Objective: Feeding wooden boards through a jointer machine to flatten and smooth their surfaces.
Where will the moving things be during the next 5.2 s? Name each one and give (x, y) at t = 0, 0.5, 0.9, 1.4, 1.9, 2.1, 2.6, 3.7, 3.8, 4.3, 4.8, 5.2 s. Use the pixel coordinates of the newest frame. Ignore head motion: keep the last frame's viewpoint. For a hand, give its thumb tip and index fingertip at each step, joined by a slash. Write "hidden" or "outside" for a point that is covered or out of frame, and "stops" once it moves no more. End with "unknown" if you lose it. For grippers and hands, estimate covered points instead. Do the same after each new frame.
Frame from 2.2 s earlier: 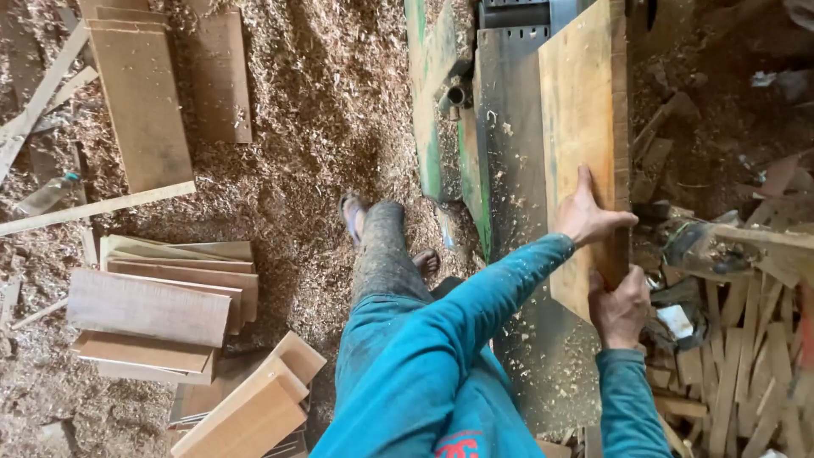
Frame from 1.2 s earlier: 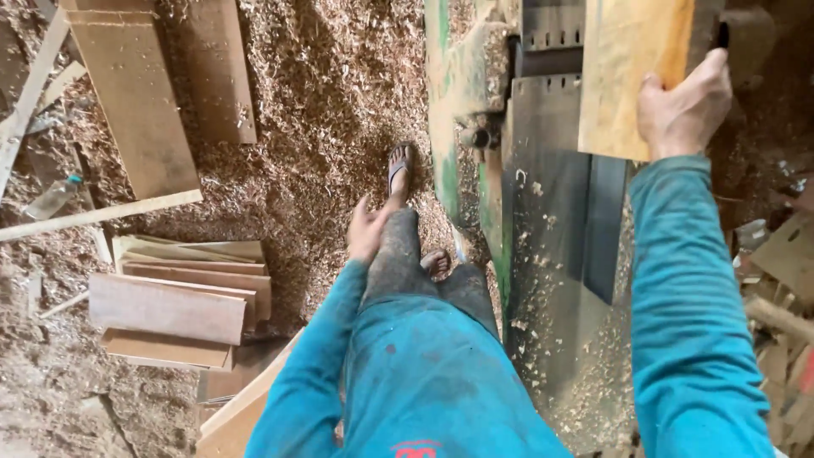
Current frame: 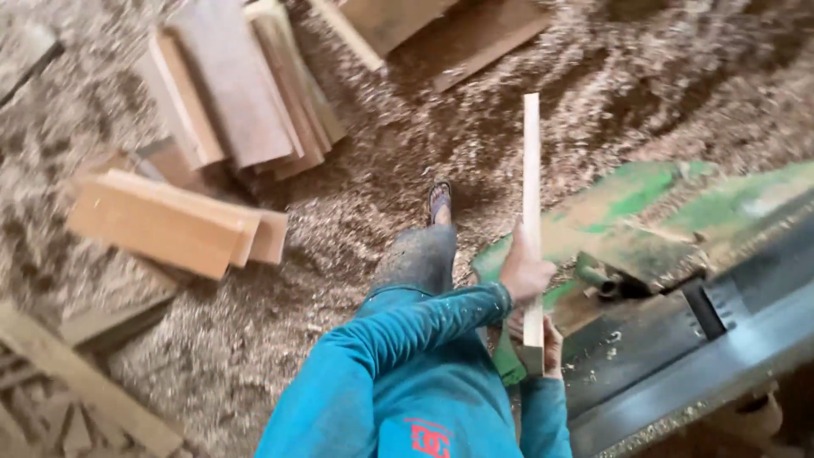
weathered board with grey and yellow faces: (532, 223) (469, 220) (494, 262) (499, 265) (566, 427) (555, 439) (594, 402) (715, 349) (738, 344) outside (689, 233) (490, 197)
left hand: (556, 269)/(521, 219) (430, 191)/(431, 170) (418, 204)/(413, 215) (483, 177)/(466, 183) outside/(588, 406) outside/(580, 456) outside/(616, 435) (550, 244)/(508, 219) (459, 236)/(440, 227) (454, 215)/(441, 220) (693, 250)/(677, 214) (501, 224)/(464, 185)
right hand: (545, 315)/(526, 305) (471, 274)/(443, 269) (454, 284)/(428, 262) (558, 430)/(528, 385) outside outside outside (725, 382)/(752, 405) (760, 370)/(790, 392) outside (704, 335)/(689, 324) (522, 257)/(507, 260)

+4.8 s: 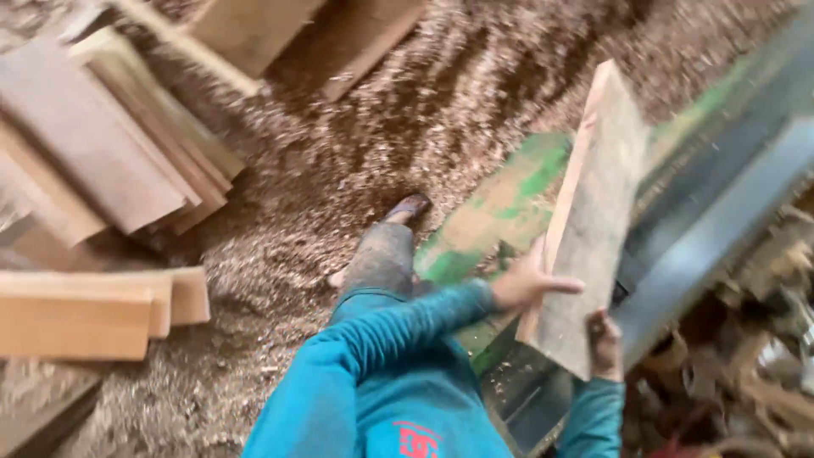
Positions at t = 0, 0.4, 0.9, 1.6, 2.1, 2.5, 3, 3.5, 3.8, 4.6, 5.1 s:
weathered board with grey and yellow faces: (588, 216) (407, 211) (177, 168) (72, 132) stops
orange-brown wooden board: (362, 48) (362, 48) (362, 48) (362, 48) (362, 48) (341, 60) (396, 66) (311, 267) (405, 328) (540, 443) (589, 393)
left hand: (576, 275)/(563, 230) (409, 269)/(366, 234) (103, 266)/(51, 248) (281, 247)/(255, 247) (287, 215)/(258, 227) (293, 210)/(264, 223) (277, 194)/(260, 189) (305, 264)/(303, 254) (364, 308)/(377, 294) outside/(531, 437) outside/(586, 380)
right hand: (614, 310)/(601, 302) (446, 273)/(434, 278) (202, 224)/(233, 215) (378, 194)/(380, 194) (360, 81)/(370, 98) (344, 55)/(348, 62) (406, 118)/(415, 119) (336, 341)/(370, 325) outside/(389, 454) outside outside

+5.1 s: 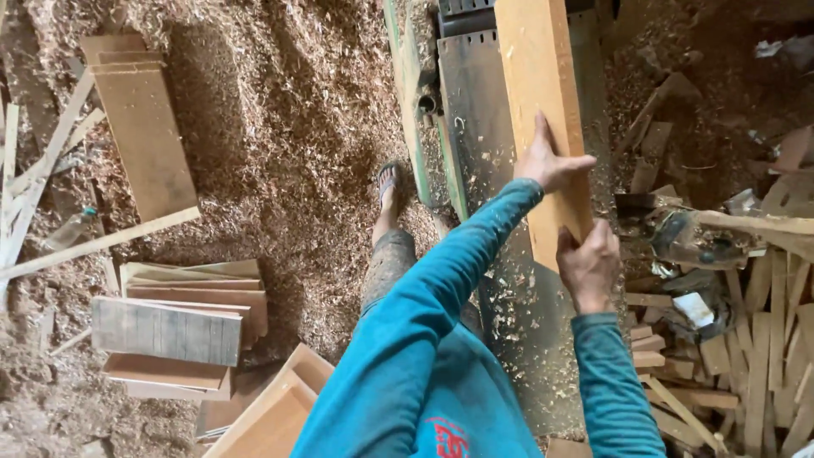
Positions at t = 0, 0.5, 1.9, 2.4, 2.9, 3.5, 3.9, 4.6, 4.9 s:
orange-brown wooden board: (544, 114) (521, 8) (548, 183) (766, 333) (562, 223) (541, 101) (527, 12) outside outside
left hand: (597, 160)/(537, 108) (459, 31)/(423, 4) (584, 288)/(619, 278) (706, 222)/(701, 208) (621, 261)/(545, 201) (592, 150)/(533, 99) (576, 18)/outside (366, 5)/(367, 6) (465, 21)/(463, 12)
right hand: (565, 234)/(588, 229) (553, 89)/(580, 83) (577, 309)/(601, 315) outside/(651, 416) (579, 321)/(604, 312) (563, 234)/(591, 229) (544, 124)/(581, 126) unknown

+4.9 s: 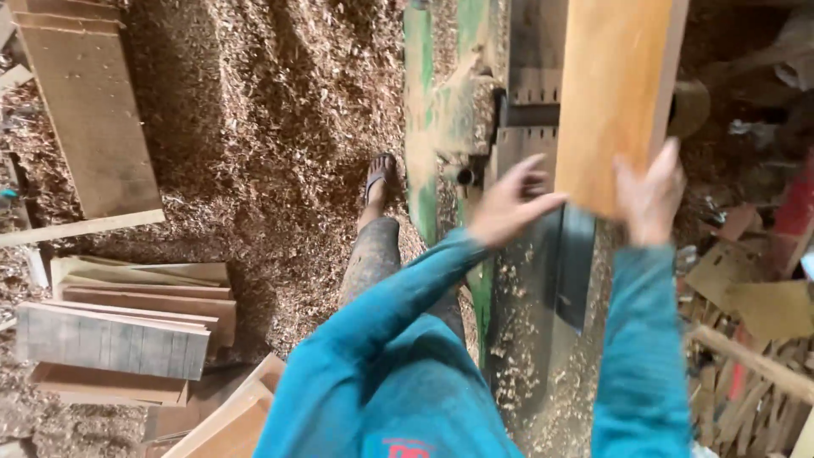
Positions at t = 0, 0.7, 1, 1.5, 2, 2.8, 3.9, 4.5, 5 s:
orange-brown wooden board: (617, 89) (589, 230) (598, 196) (616, 84) outside (176, 349) (108, 360) stops
tan board with a dark mottled face: (92, 121) (92, 121) (92, 121) (92, 121) (92, 121) (92, 121) (92, 121) (92, 121) (95, 167)
long thin wooden strip: (80, 228) (80, 228) (80, 228) (80, 228) (80, 228) (80, 228) (95, 282) (60, 285) (60, 285)
left hand: (564, 198)/(545, 155) (637, 316)/(581, 236) (652, 249)/(595, 179) (349, 255)/(333, 251) (375, 206)/(377, 200) (218, 345)/(212, 339) (187, 253)/(193, 256) (155, 202)/(160, 213) (150, 222)/(143, 228)
right hand: (619, 160)/(657, 147) (583, 342)/(607, 343) (590, 291)/(618, 292) (623, 133)/(654, 134) (609, 85)/(613, 67) (343, 281)/(357, 283) (328, 350)/(367, 341) unknown

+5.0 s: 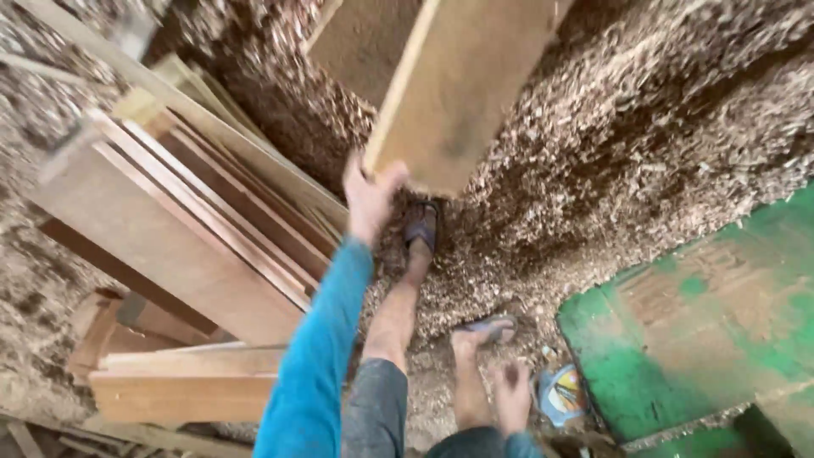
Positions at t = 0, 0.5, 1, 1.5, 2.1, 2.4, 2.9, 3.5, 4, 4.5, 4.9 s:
tan board with a dark mottled face: (464, 76) (604, 356) outside outside outside outside outside outside outside (459, 443) (186, 333)
left hand: (409, 173)/(382, 160) (487, 409)/(461, 363) outside outside outside outside outside outside outside outside outside
right hand: (486, 358)/(504, 352) (618, 406)/(624, 372) outside outside outside outside outside outside outside outside (556, 440)/(560, 432)

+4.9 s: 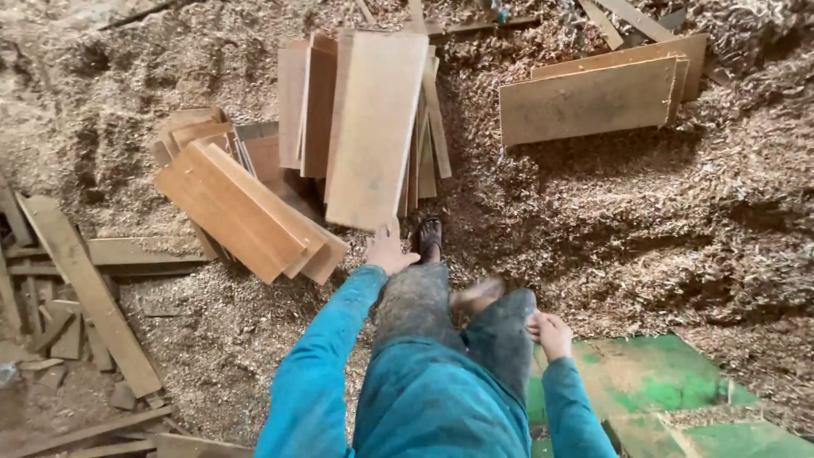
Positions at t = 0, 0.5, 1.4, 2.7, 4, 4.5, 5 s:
tan board with a dark mottled face: (376, 130) (367, 108) stops
pale board with a dark grey face: (585, 102) (585, 102) (621, 140) outside outside outside outside
left hand: (422, 256)/(399, 218) (509, 207)/(492, 205) (576, 189)/(570, 204) outside outside unknown
right hand: (532, 309)/(532, 314) (527, 293)/(554, 296) (604, 186)/(597, 187) outside outside outside outside

